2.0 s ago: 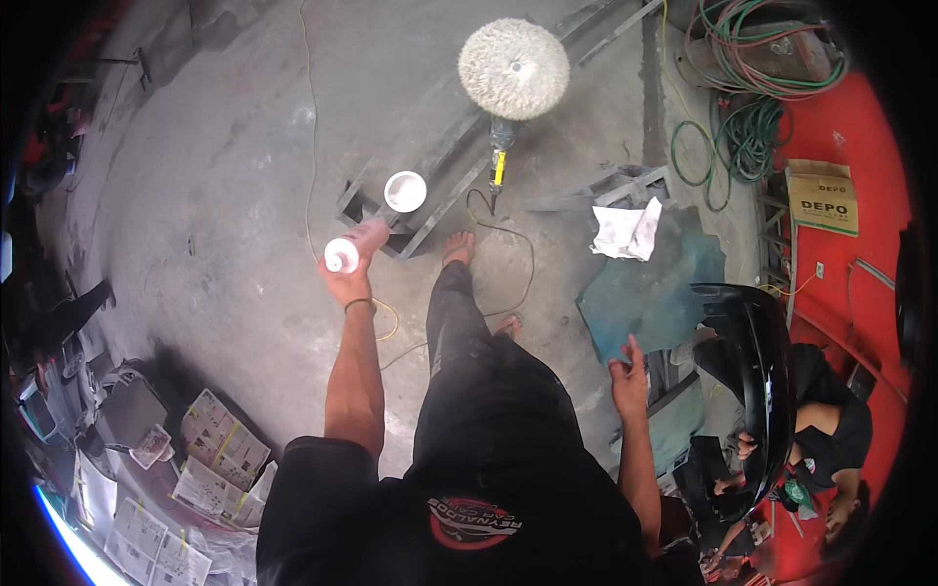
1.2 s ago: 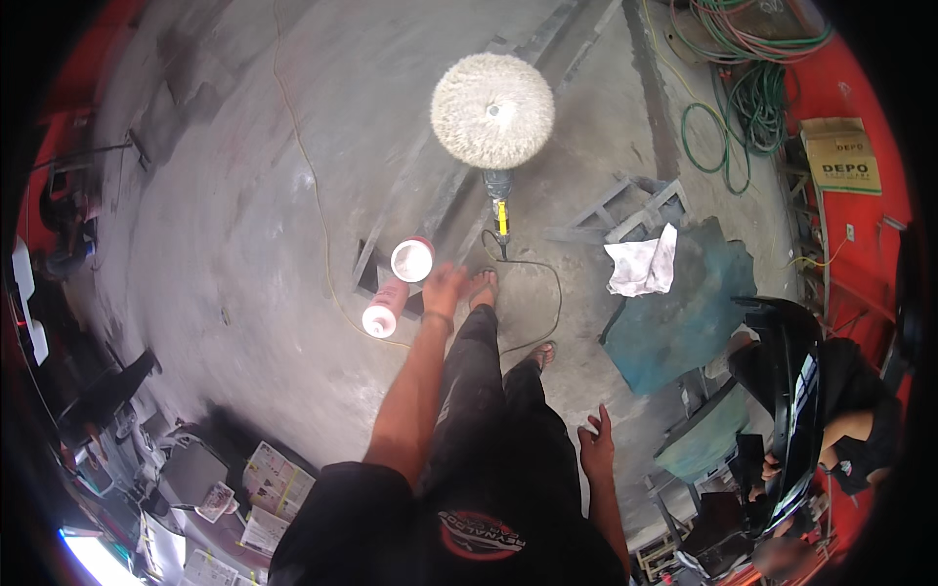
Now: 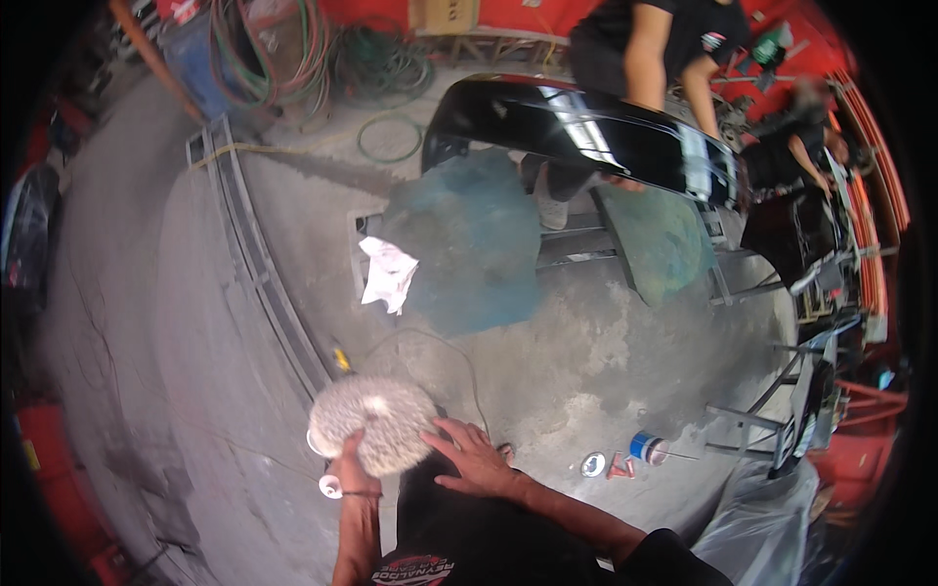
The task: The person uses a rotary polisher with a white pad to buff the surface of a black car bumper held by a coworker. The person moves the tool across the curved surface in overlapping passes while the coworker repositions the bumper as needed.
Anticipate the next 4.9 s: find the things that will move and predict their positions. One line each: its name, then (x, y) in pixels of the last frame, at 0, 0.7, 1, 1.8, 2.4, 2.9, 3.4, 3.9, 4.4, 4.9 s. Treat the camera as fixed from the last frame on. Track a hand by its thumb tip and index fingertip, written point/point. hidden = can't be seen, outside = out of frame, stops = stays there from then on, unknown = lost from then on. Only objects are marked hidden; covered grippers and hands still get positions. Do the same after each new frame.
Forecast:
rotary polisher with white wool pad: (375, 422) (689, 548) (706, 525) (654, 483) (616, 344) (740, 301) (749, 254) (726, 250) (729, 253) (739, 219)
left hand: (358, 431)/(350, 417) (606, 573)/(606, 547) (631, 518)/(646, 527) (636, 539)/(629, 535) (642, 401)/(630, 392) (784, 349)/(768, 337) (794, 273)/(775, 264) (771, 256)/(756, 257) (774, 263)/(761, 259) (780, 217)/(764, 212)
right hand: (440, 477)/(427, 434) (728, 543)/(763, 539) (744, 534)/(770, 532) (688, 454)/(692, 435) (578, 454)/(584, 429) (686, 427)/(689, 422) (727, 378)/(714, 387) (761, 377)/(712, 393) (751, 390)/(708, 399) (768, 363)/(724, 369)

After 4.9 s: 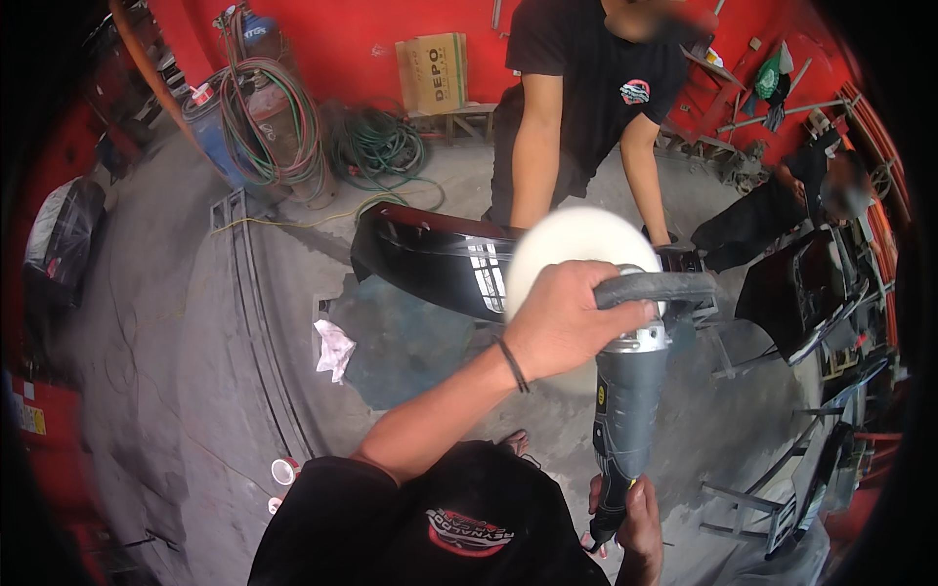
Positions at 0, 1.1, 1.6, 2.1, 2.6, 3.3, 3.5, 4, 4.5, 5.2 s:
rotary polisher with white wool pad: (627, 311) (566, 355) (651, 360) (485, 356) (537, 332) (701, 320) (697, 319) (670, 326) (634, 324) (430, 374)
left hand: (644, 313)/(630, 305) (548, 379)/(540, 368) (578, 506)/(578, 469) (516, 475)/(547, 429) (570, 443)/(595, 410) (729, 396)/(722, 405) (726, 399)/(721, 407) (697, 418)/(695, 425) (652, 426)/(655, 429) (478, 460)/(506, 420)
right hand: (640, 486)/(600, 478) (565, 511)/(581, 492) (582, 509)/(584, 499) (491, 539)/(512, 500) (542, 526)/(558, 494) (684, 481)/(673, 474) (682, 486)/(668, 481) (637, 513)/(633, 503) (590, 518)/(592, 506) (483, 510)/(505, 476)

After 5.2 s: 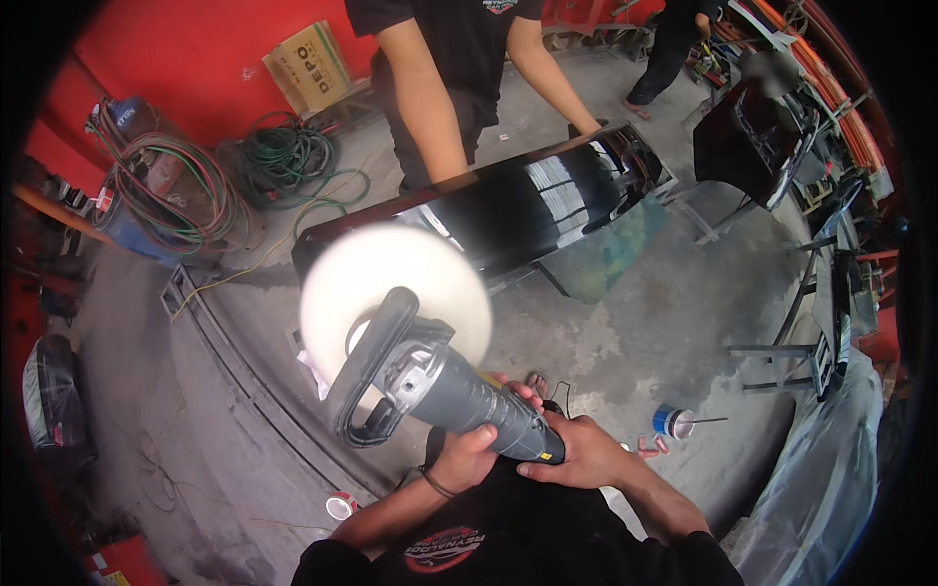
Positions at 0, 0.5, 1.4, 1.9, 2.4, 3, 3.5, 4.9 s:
rotary polisher with white wool pad: (410, 363) (454, 365) (571, 248) (502, 255) (378, 309) (452, 303) (611, 231) (612, 261)
left hand: (494, 431)/(505, 376) (563, 405)/(540, 359) (631, 329)/(612, 303) (562, 350)/(560, 318) (464, 382)/(456, 329) (539, 383)/(530, 334) (676, 324)/(652, 296) (659, 372)/(644, 338)
right hand: (524, 473)/(531, 428) (548, 430)/(534, 386) (582, 387)/(583, 377) (530, 405)/(537, 378) (472, 426)/(479, 384) (536, 429)/(548, 388) (637, 399)/(637, 392) (606, 451)/(606, 442)

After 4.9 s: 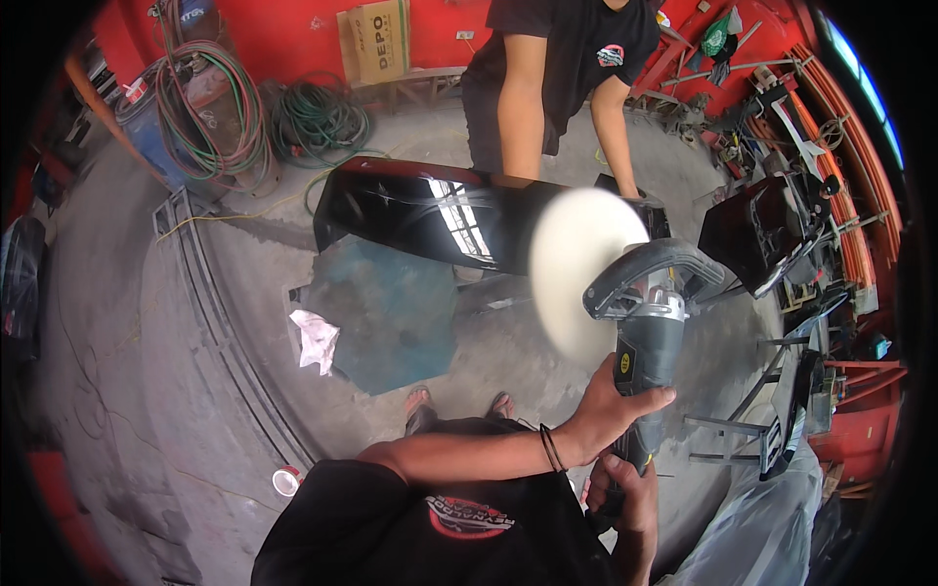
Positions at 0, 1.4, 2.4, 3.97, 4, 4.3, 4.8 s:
rotary polisher with white wool pad: (645, 299) (464, 273) (408, 284) (355, 282) (355, 281) (397, 279) (462, 292)
left hand: (669, 394)/(654, 368) (511, 372)/(530, 347) (464, 372)/(488, 345) (369, 368)/(413, 353) (367, 364)/(412, 350) (399, 370)/(445, 357) (449, 395)/(488, 389)
right hand: (608, 459)/(603, 455) (497, 458)/(511, 442) (482, 447)/(495, 425) (371, 451)/(414, 439) (368, 447)/(412, 437) (386, 454)/(428, 448) (421, 475)/(449, 468)

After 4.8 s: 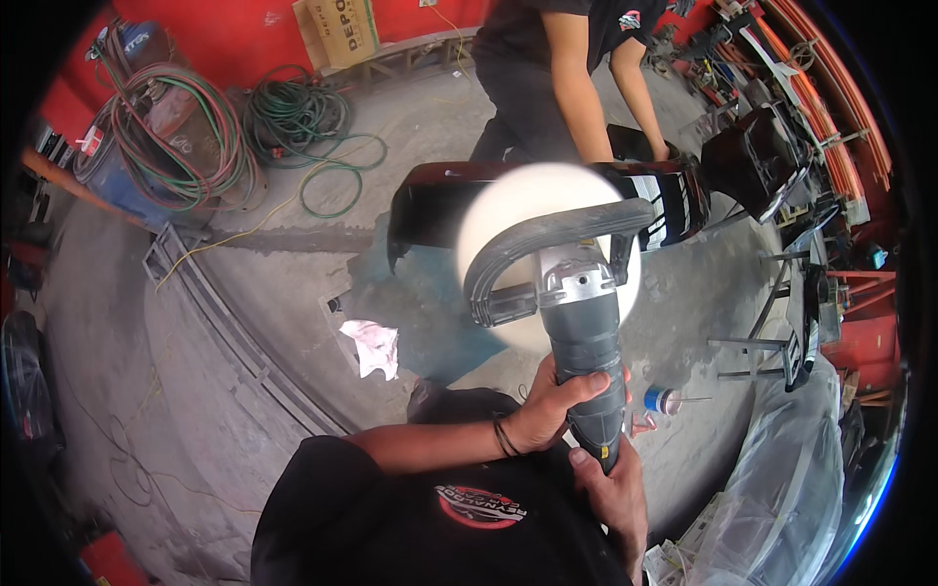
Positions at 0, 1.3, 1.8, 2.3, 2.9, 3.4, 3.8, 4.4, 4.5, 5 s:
rotary polisher with white wool pad: (572, 275) (592, 303) (506, 319) (573, 327) (612, 312) (536, 308) (543, 300) (504, 269) (478, 275) (382, 285)
left hand: (603, 377)/(619, 361) (616, 404)/(626, 388) (556, 414)/(563, 388) (612, 420)/(615, 396) (648, 393)/(627, 358) (570, 394)/(558, 362) (559, 391)/(543, 341) (524, 355)/(512, 315) (497, 356)/(494, 325) (391, 336)/(410, 326)
right hand: (574, 454)/(582, 439) (565, 464)/(573, 445) (526, 473)/(532, 444) (572, 472)/(573, 448) (582, 437)/(579, 422) (516, 436)/(520, 418) (497, 432)/(504, 426) (462, 407)/(479, 389) (446, 410)/(467, 391) (386, 421)/(423, 413)

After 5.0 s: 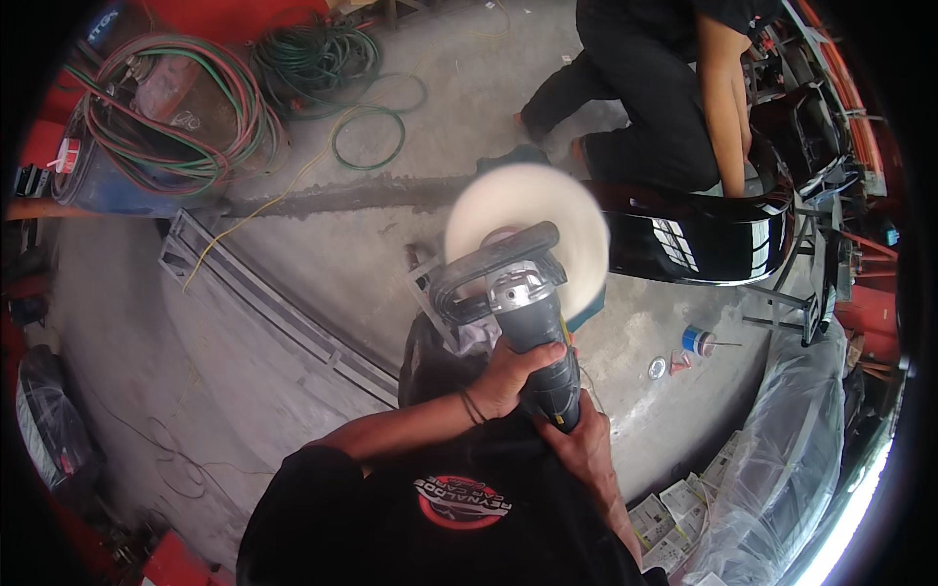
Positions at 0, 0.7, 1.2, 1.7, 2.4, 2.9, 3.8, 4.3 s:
rotary polisher with white wool pad: (520, 281) (468, 271) (467, 236) (487, 209) (650, 213) (661, 231) (650, 278) (677, 293)
left hand: (560, 350)/(563, 330) (492, 307)/(508, 309) (486, 258)/(502, 274) (511, 243)/(527, 257) (682, 303)/(675, 289) (679, 318)/(677, 302) (677, 369)/(673, 342) (682, 382)/(674, 321)
right hand: (538, 420)/(566, 404) (492, 395)/(528, 385) (469, 362)/(486, 361) (495, 375)/(511, 372) (635, 424)/(630, 410) (624, 442)/(621, 421) (628, 452)/(632, 421) (608, 394)/(613, 395)

